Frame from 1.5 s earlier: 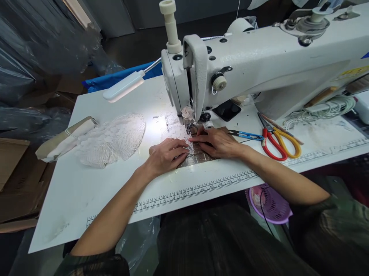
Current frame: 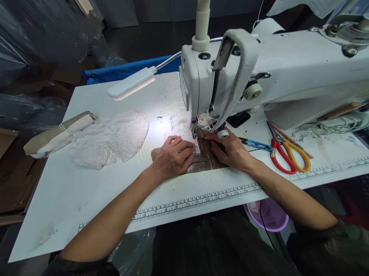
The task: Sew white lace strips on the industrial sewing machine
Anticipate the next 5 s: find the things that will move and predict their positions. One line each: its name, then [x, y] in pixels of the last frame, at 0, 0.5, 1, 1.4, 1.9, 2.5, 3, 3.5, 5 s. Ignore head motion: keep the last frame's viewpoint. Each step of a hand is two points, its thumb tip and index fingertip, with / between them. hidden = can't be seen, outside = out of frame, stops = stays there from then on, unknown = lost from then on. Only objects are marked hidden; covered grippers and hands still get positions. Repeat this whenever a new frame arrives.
left hand: [194, 155]/[198, 153] [193, 154]/[195, 154] [190, 151]/[194, 150] [190, 153]/[194, 151] [190, 149]/[193, 149] [193, 152]/[194, 154] [192, 146]/[194, 146] [194, 153]/[195, 154] [194, 158]/[196, 151]
right hand: [213, 144]/[205, 141] [212, 145]/[204, 144] [204, 156]/[192, 153] [204, 156]/[193, 154] [219, 140]/[209, 141] [213, 144]/[205, 145] [205, 155]/[194, 150] [210, 149]/[202, 152] [205, 150]/[195, 143]

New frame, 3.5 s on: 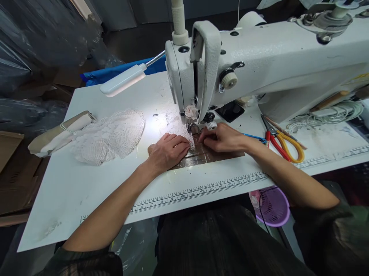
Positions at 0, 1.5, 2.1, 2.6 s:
white lace piece: [182, 134] [181, 130] [178, 129] [177, 128]
left hand: [188, 148]/[189, 149] [188, 152]/[190, 146] [188, 149]/[190, 138] [188, 149]/[189, 135]
right hand: [204, 144]/[196, 147] [199, 145]/[190, 139] [198, 144]/[188, 137] [199, 132]/[200, 134]

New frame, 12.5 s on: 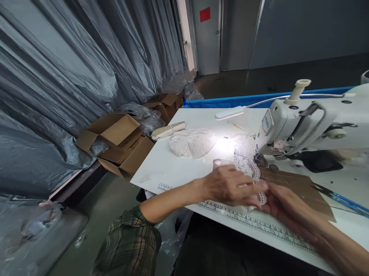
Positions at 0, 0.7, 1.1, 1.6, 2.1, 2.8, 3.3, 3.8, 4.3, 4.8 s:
white lace piece: [245, 178] [253, 182] [266, 183] [268, 180] [254, 182] [241, 179] [243, 175] stops
tied fabric bundle with cardboard: [169, 130] [170, 127] [174, 125] stops
left hand: [246, 186]/[253, 177] [200, 124]/[196, 121] [252, 189]/[250, 177] [249, 176]/[249, 169] [258, 177]/[247, 166] [246, 171]/[236, 158] [245, 168]/[236, 156] [248, 179]/[237, 158] [243, 194]/[245, 190] [244, 192]/[245, 193]
right hand: [257, 183]/[248, 187] [264, 196]/[264, 197] [273, 192]/[274, 192] [280, 169]/[274, 173] [261, 167]/[255, 167] [281, 179]/[269, 175] [265, 177]/[252, 167] [264, 178]/[251, 171] [264, 178]/[250, 170] [267, 175]/[251, 166]

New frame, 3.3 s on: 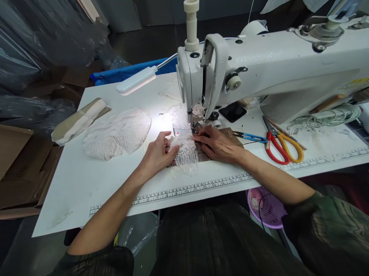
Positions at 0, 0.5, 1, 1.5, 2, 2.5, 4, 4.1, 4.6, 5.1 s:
left hand: [183, 147]/[174, 135] [189, 155]/[176, 136] [186, 173]/[188, 167] [187, 171]/[189, 171] [188, 171]/[190, 170] [187, 169]/[189, 168] [191, 153]/[191, 143] [190, 150]/[191, 141] [189, 142]/[192, 135] [190, 143]/[194, 136]
right hand: [202, 145]/[191, 141] [202, 147]/[191, 144] [202, 147]/[190, 145] [203, 144]/[189, 140] [203, 149]/[192, 146] [206, 148]/[192, 145] [203, 156]/[191, 153] [203, 155]/[191, 151] [203, 150]/[192, 146] [203, 150]/[191, 147]

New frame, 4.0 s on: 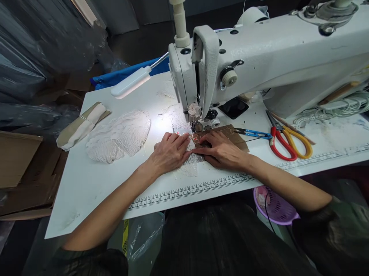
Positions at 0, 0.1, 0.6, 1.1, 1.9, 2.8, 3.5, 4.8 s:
white lace piece: [186, 152] [187, 151] [187, 148] [188, 148] [187, 147] [189, 142] [189, 138] [188, 139]
left hand: [192, 153]/[192, 143] [191, 150]/[192, 141] [189, 142]/[193, 134] [190, 143]/[194, 135] [190, 143]/[195, 136] [192, 141]/[192, 134] [189, 145]/[191, 143] [192, 149]/[194, 150]
right hand: [204, 155]/[192, 153] [204, 154]/[191, 151] [204, 150]/[193, 146] [204, 150]/[192, 147] [206, 149]/[192, 146] [203, 145]/[193, 137] [211, 139]/[200, 133] [208, 144]/[199, 144]

